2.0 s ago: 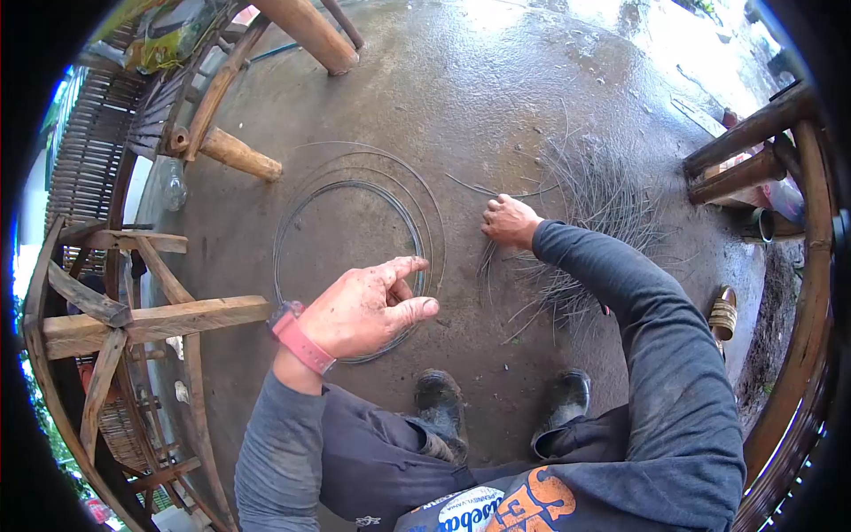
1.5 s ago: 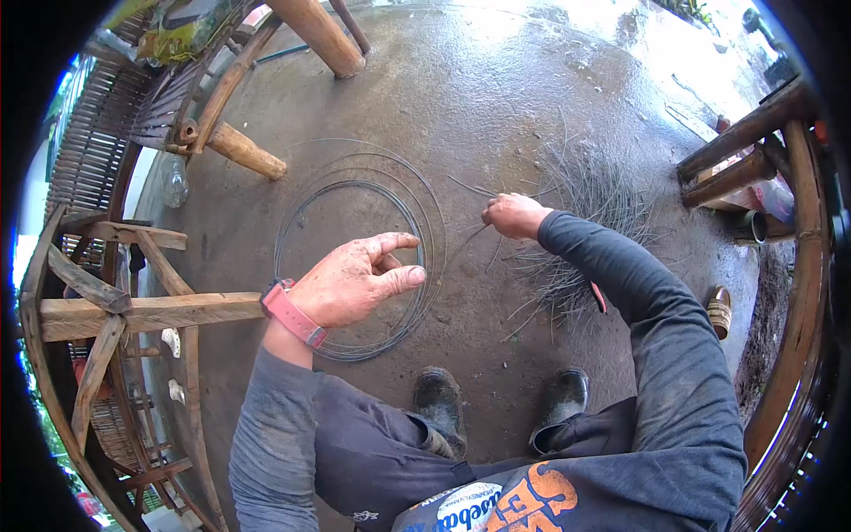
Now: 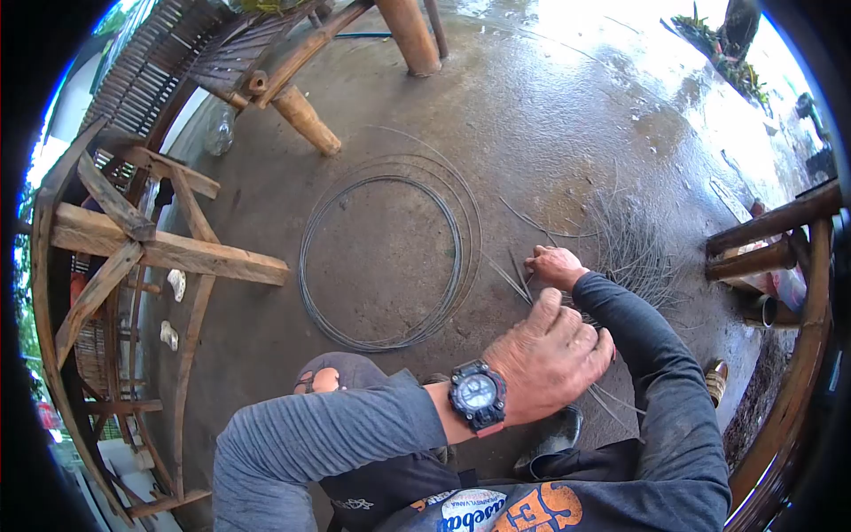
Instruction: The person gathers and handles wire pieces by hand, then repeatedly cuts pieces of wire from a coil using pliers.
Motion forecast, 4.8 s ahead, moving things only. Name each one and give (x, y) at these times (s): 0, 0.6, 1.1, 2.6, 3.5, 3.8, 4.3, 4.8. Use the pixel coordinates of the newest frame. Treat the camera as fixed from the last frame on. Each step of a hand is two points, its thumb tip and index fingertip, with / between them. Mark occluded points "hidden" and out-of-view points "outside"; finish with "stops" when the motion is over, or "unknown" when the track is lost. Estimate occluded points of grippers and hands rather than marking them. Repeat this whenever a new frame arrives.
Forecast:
small bundle of cut wire pieces: (552, 326) (555, 361) (528, 355) (473, 236) (479, 245) stops
left hand: (583, 362)/(607, 334) (549, 399)/(573, 381) (521, 395)/(522, 373) (490, 224)/(501, 231) (499, 223)/(512, 229) (498, 231)/(508, 234) (498, 221)/(496, 218) (493, 217)/(492, 213)
right hand: (536, 273)/(531, 270) (533, 274)/(535, 273) (532, 278)/(534, 276) (501, 203)/(500, 205) (543, 165)/(525, 174) (511, 208)/(501, 211) (519, 197)/(511, 208) (517, 193)/(509, 207)

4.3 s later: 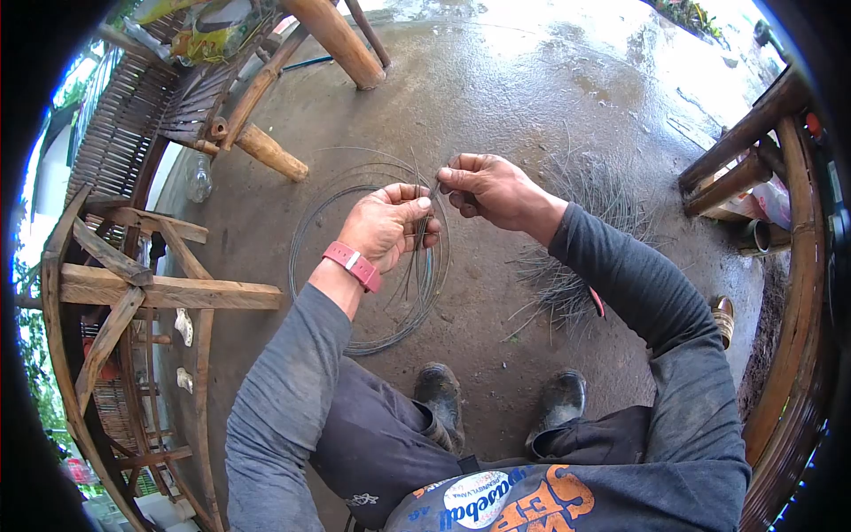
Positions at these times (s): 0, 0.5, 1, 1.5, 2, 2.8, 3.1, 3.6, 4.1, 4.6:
left hand: (426, 198)/(425, 195) (422, 194)/(422, 193) (423, 193)/(423, 192) (424, 194)/(425, 193) (424, 196)/(427, 191) (430, 205)/(439, 210) (425, 202)/(434, 208) (424, 196)/(433, 202) stops
right hand: (442, 171)/(439, 184) (440, 169)/(438, 184) (441, 169)/(438, 181) (441, 172)/(436, 179) (441, 175)/(435, 182) (455, 190)/(430, 148) (455, 192)/(429, 147) (460, 186)/(436, 149) (448, 194)/(424, 162) (443, 195)/(426, 157)

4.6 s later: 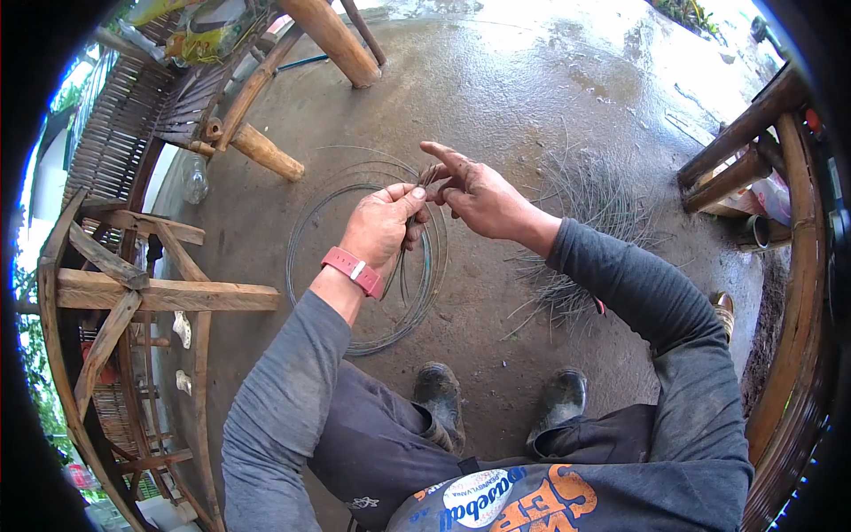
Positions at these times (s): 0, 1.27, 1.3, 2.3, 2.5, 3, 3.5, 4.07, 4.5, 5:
small bundle of cut wire pieces: (412, 219) (391, 206) (389, 205) (375, 184) (373, 181) (381, 184) (330, 174) (357, 266) (342, 251) (340, 138)
red and black pliers: (598, 305) (598, 305) (598, 305) (598, 305) (598, 305) (598, 305) (598, 305) (554, 261) (492, 236) (389, 202)
left hand: (421, 190)/(432, 196) (398, 185)/(410, 192) (395, 182)/(408, 188) (364, 162)/(378, 159) (364, 164)/(378, 158) (373, 165)/(383, 160) (327, 149)/(339, 148) (359, 251)/(367, 249) (343, 233)/(350, 227) (337, 135)/(349, 128)
right hand: (441, 193)/(423, 154) (444, 170)/(435, 186) (439, 178)/(431, 194) (427, 242)/(405, 238) (433, 244)/(408, 233) (438, 246)/(411, 226) (577, 264)/(596, 241) (589, 279)/(598, 249) (572, 252)/(570, 243) (481, 271)/(465, 251)

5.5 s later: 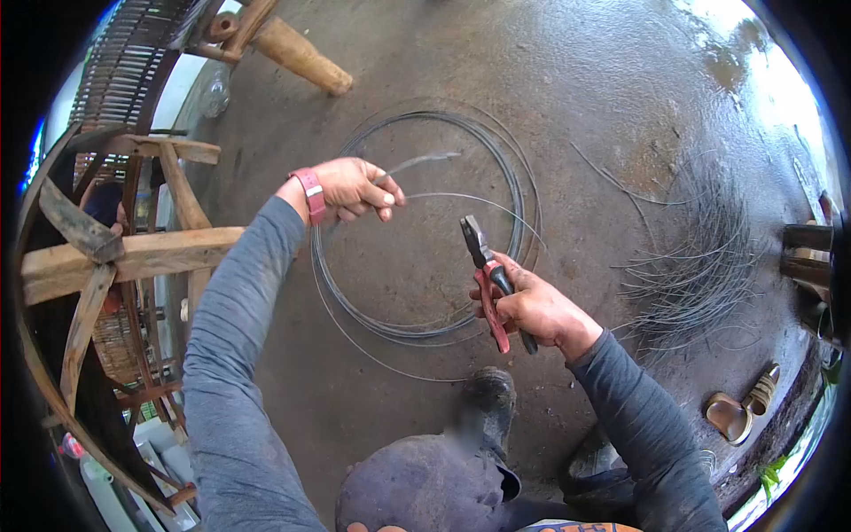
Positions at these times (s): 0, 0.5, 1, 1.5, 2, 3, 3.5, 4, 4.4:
small bundle of cut wire pieces: (372, 182) (382, 242) (388, 252) (388, 260) (387, 264) (371, 365) (349, 356) (526, 465) hidden
red and black pliers: (491, 275) (473, 297) (474, 284) (470, 276) (475, 273) (598, 380) (595, 374) (746, 445) (732, 465)
coil of wire: (418, 226) (419, 227) (420, 228) (418, 228) (418, 227) (423, 205) stops
left hand: (389, 201)/(395, 202) (402, 252)/(411, 250) (406, 260)/(416, 255) (407, 269)/(418, 264) (407, 272)/(419, 269) (377, 351)/(383, 365) (356, 368)/(354, 362) (437, 285)/(451, 237) unknown
right hand: (499, 312)/(481, 263) (479, 335)/(462, 285) (481, 320)/(463, 271) (475, 318)/(458, 275) (464, 308)/(462, 292) (592, 416)/(592, 408) (593, 413)/(597, 409) (733, 498)/(746, 449) (723, 496)/(724, 482)

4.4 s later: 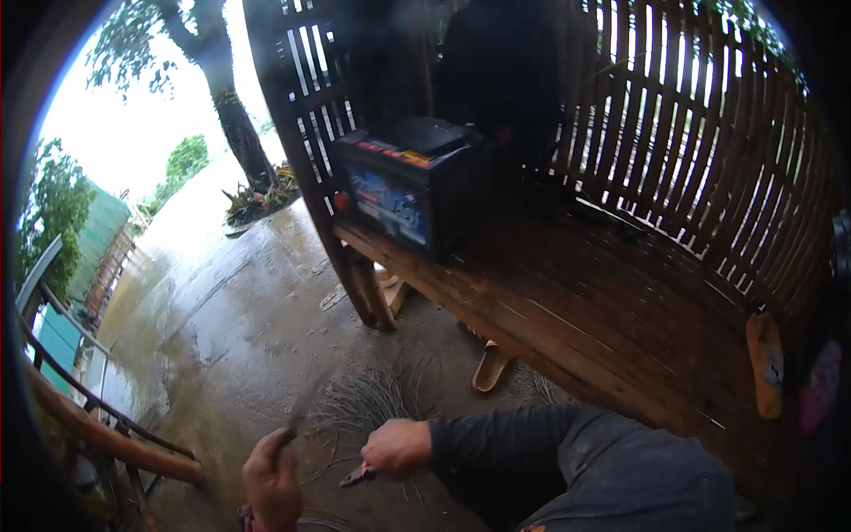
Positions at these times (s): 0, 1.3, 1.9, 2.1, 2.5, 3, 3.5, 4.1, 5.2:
red and black pliers: (367, 472) (371, 424) (374, 437) (402, 464) (416, 482) (410, 479) (413, 481) (413, 482) (412, 474)
left hand: (287, 450)/(288, 432) outside/(317, 522) outside outside outside/(383, 527) (400, 517)/(403, 515) (401, 516)/(405, 515) (401, 509)/(405, 507) (388, 503)/(394, 501)
right hand: (389, 468)/(391, 465) (397, 433)/(386, 422) (390, 450)/(385, 446) (422, 473)/(408, 472) (434, 484)/(413, 485) (431, 476)/(402, 474) (434, 479)/(406, 477) (434, 486)/(431, 486) (430, 480)/(415, 479)

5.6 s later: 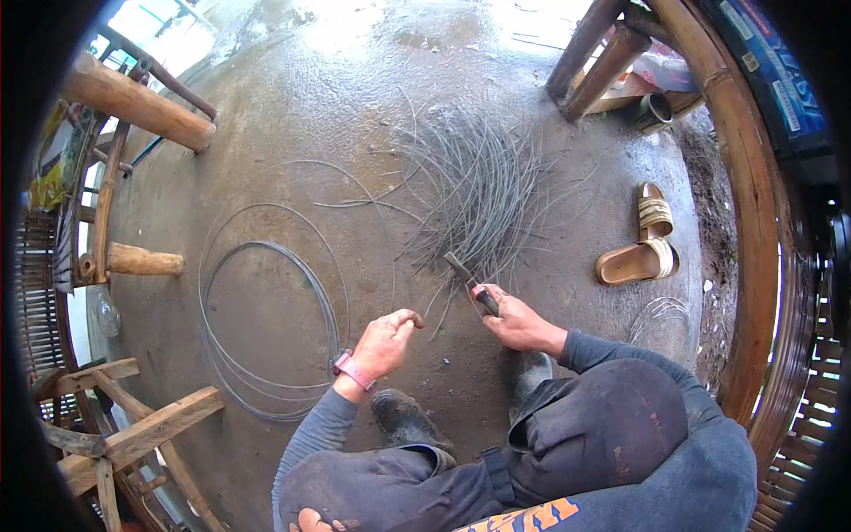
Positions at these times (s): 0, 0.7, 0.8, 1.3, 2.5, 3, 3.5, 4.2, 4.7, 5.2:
red and black pliers: (477, 289) (459, 321) (458, 322) (501, 248) (456, 320) (458, 319) (462, 316) (464, 298) hidden hidden
coil of wire: (269, 329) (266, 333) (266, 334) (275, 330) (276, 333) (273, 334) (274, 332) (307, 276) hidden hidden
left hand: (411, 326)/(419, 326) (415, 318)/(425, 328) (417, 321)/(426, 329) (404, 336)/(408, 330) (429, 323)/(430, 317) (430, 322)/(430, 318) (415, 317)/(418, 311) (377, 344)/(389, 338) unknown
right hand: (490, 317)/(479, 294) (481, 343)/(458, 314) (482, 341)/(460, 313) (513, 277)/(497, 252) (476, 347)/(457, 317) (478, 340)/(464, 321) (485, 333)/(463, 309) (487, 335)/(472, 330) unknown

